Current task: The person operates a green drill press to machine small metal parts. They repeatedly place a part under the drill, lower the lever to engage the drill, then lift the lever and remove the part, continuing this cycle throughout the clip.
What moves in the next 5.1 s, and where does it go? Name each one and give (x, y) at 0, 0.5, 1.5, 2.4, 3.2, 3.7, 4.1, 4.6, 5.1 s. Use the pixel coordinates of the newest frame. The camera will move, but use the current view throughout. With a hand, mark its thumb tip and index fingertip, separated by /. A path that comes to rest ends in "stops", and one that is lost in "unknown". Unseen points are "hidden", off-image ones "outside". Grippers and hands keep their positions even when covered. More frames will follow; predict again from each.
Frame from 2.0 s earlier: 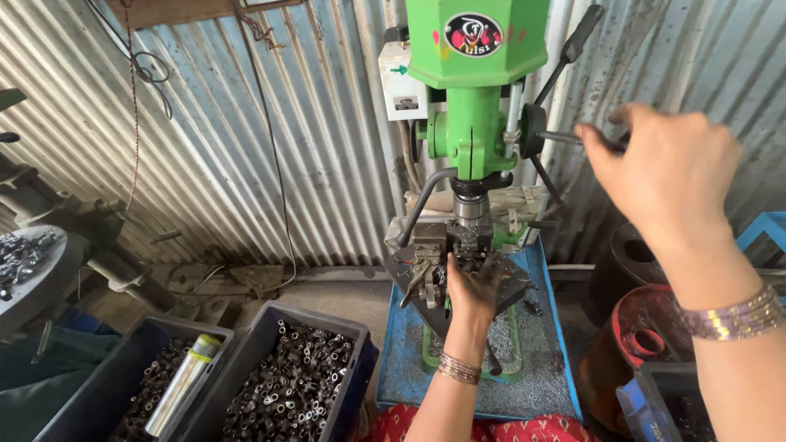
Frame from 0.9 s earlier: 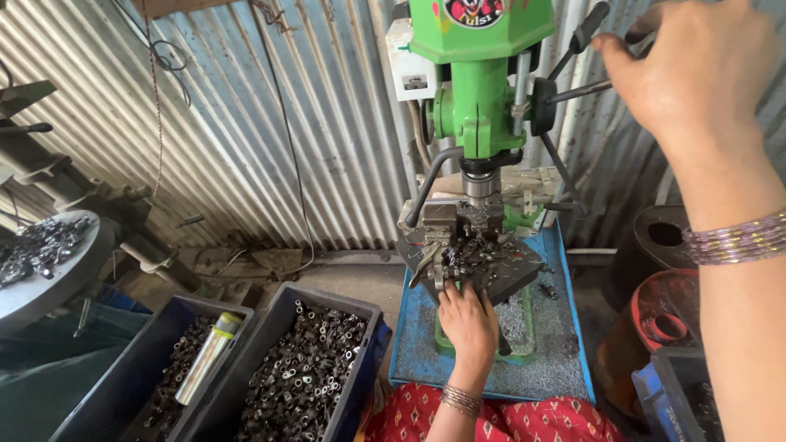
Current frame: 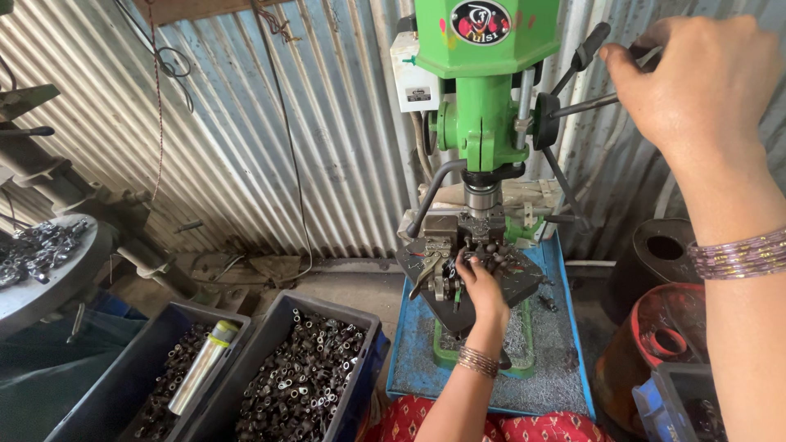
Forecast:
three-spoke drill feed handle: (554, 117) (547, 118) hidden hidden hidden hidden hidden (537, 120) (538, 120)
metal swing clamp arm: (429, 271) (429, 271) (450, 273) hidden hidden (437, 276) (447, 270) (451, 266) (453, 265)
left hand: (468, 244)/(462, 232) (482, 266)/(474, 246) (425, 228)/(403, 254) (399, 233)/(393, 230) (405, 229)/(398, 235) (407, 226)/(398, 230) (417, 225)/(409, 219) (423, 220)/(418, 209) (423, 222)/(419, 210)

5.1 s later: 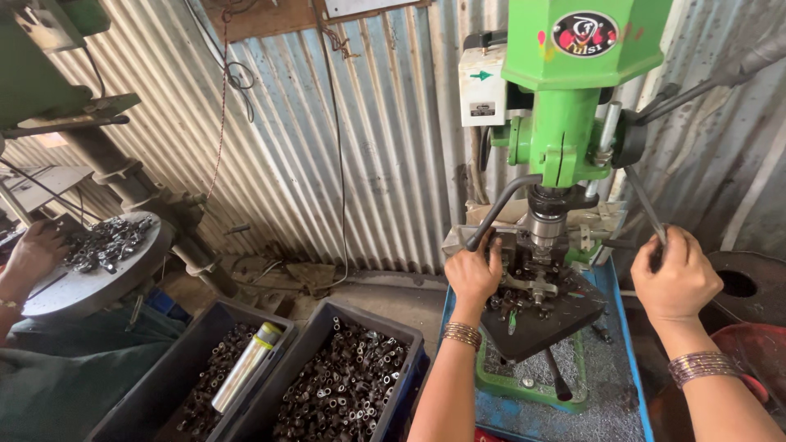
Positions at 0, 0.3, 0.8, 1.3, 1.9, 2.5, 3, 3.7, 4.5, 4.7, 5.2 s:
three-spoke drill feed handle: (634, 136) (632, 137) (632, 139) (631, 138) (631, 138) (632, 138) (629, 138) (631, 135) (659, 129) stops
metal swing clamp arm: (521, 284) (520, 283) (522, 283) (522, 282) (523, 280) (523, 281) (523, 280) (521, 282) (488, 289) stops
left hand: (498, 236)/(492, 224) (496, 237)/(490, 225) (498, 238)/(489, 226) (497, 239)/(488, 227) (500, 238)/(490, 225) (501, 236)/(491, 225) (498, 236)/(490, 225) (498, 238)/(487, 228) (520, 266)/(544, 258) (516, 260)/(554, 251) (669, 380)/(658, 362)
right hand: (661, 235)/(667, 234) (659, 237)/(665, 235) (653, 232)/(664, 228) (650, 234)/(662, 228) (650, 231)/(661, 225) (647, 232)/(660, 223) (643, 228)/(655, 218) (629, 237)/(661, 219) (740, 58)/(785, 54) (743, 53)/outside (753, 56)/outside

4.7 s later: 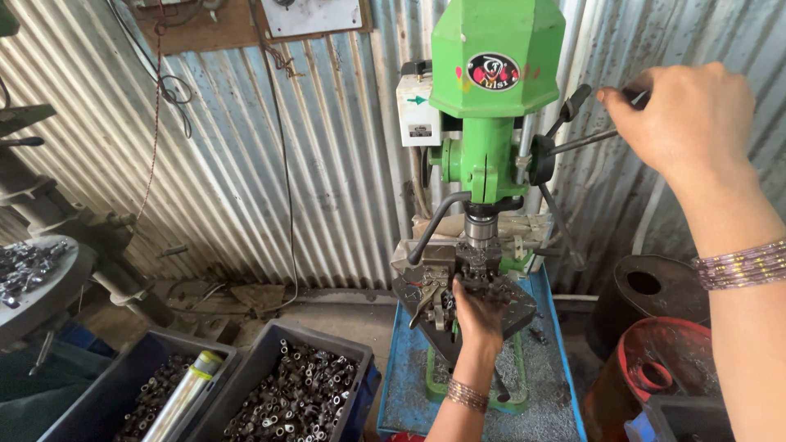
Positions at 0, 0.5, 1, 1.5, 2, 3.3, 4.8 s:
metal swing clamp arm: (426, 301) (426, 301) (426, 301) (426, 301) (426, 301) (458, 291) (459, 289)
left hand: (449, 270)/(482, 260) (580, 370)/(572, 354) (487, 333)/(500, 312) (482, 278)/(481, 269) (486, 280)/(478, 271) (437, 248)/(430, 245) (436, 246)/(431, 239)
right hand: (603, 95)/(636, 96) (612, 98)/(648, 102) (619, 95)/(651, 94) (619, 93)/(648, 97) (618, 91)/(645, 90) (569, 231)/(602, 250) (558, 227)/(574, 239)

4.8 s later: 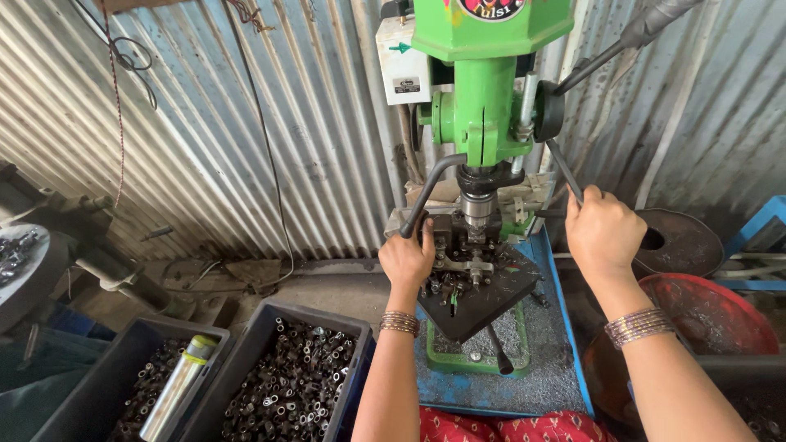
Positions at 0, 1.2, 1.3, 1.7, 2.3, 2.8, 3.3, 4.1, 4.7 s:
three-spoke drill feed handle: (553, 112) (555, 109) (555, 108) (555, 110) (556, 111) (556, 110) (556, 109) (573, 113) (594, 106)
metal swing clamp arm: (457, 265) (459, 266) (459, 266) (459, 267) (460, 268) (460, 268) (459, 267) (443, 274) (431, 280)
left hand: (429, 221)/(423, 212) (430, 222)/(424, 212) (430, 221)/(424, 210) (430, 222)/(424, 212) (430, 222)/(424, 212) (430, 222)/(424, 212) (430, 221)/(424, 213) (440, 270)/(415, 253) (511, 266)/(521, 254)
right hand: (570, 191)/(589, 205) (572, 190)/(588, 203) (572, 190)/(589, 203) (572, 190)/(588, 202) (572, 190)/(587, 200) (572, 188)/(586, 199) (566, 182)/(581, 182) (607, 173)/(655, 190) (631, 114)/(700, 96)

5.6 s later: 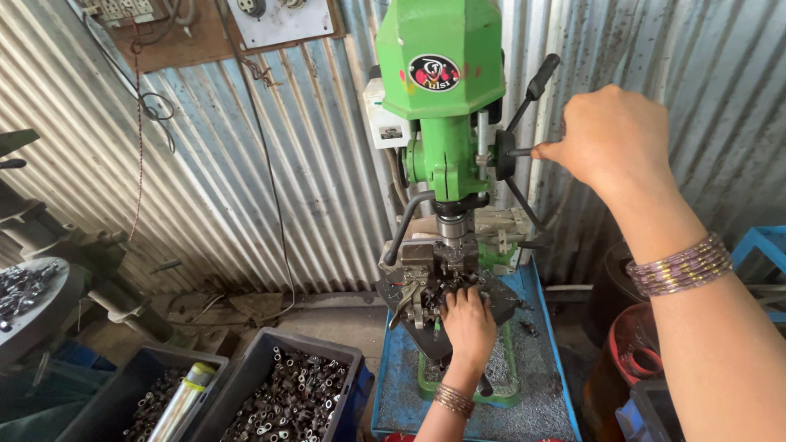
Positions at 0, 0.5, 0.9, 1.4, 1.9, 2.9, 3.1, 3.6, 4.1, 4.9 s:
three-spoke drill feed handle: (512, 153) (507, 153) (506, 153) (504, 154) (497, 156) (493, 157) (498, 157) stops
metal swing clamp arm: (407, 300) (407, 300) (407, 300) (407, 300) (396, 303) (427, 289) stops
left hand: (484, 296)/(476, 287) (438, 279)/(444, 270) (435, 277)/(452, 263) (445, 271)/(433, 263) (417, 288)/(414, 273) (401, 246)/(395, 250) (400, 246)/(395, 248) (399, 246)/(396, 244) stops
right hand: (535, 156)/(588, 145) (532, 156)/(585, 142) (531, 155)/(580, 140) (532, 155)/(579, 137) (528, 156)/(581, 138) (506, 228)/(514, 247) (515, 227)/(520, 255) (525, 226)/(537, 244) stops

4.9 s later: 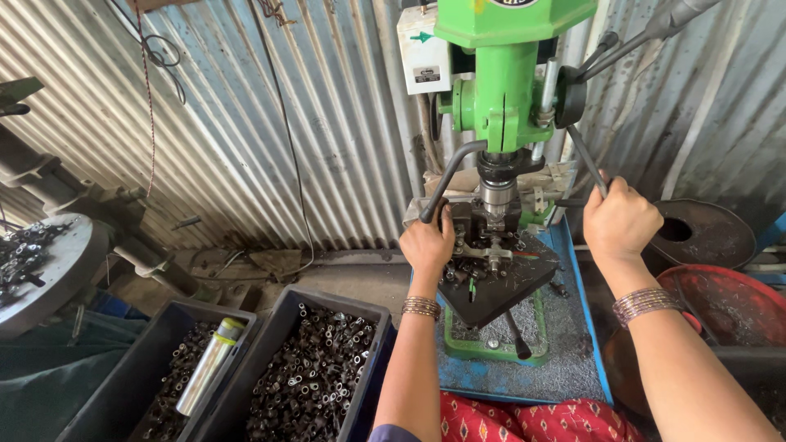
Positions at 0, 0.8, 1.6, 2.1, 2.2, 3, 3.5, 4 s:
three-spoke drill feed handle: (574, 97) (574, 96) (573, 95) (575, 93) (575, 92) (616, 75) (628, 55) (634, 65)
metal swing clamp arm: (476, 252) (477, 252) (476, 251) (477, 249) (478, 250) (450, 258) stops
left hand: (446, 207)/(444, 199) (447, 207)/(444, 198) (445, 206)/(440, 202) (447, 205)/(443, 198) (448, 205)/(443, 200) (505, 247)/(508, 235) (492, 240)/(522, 237) (593, 258)/(581, 238)
right hand: (601, 174)/(611, 200) (600, 171)/(609, 193) (595, 168)/(601, 189) (594, 149)/(597, 164) (594, 148)/(599, 163) (689, 74)/(719, 122) outside/(777, 50) outside/(757, 139)

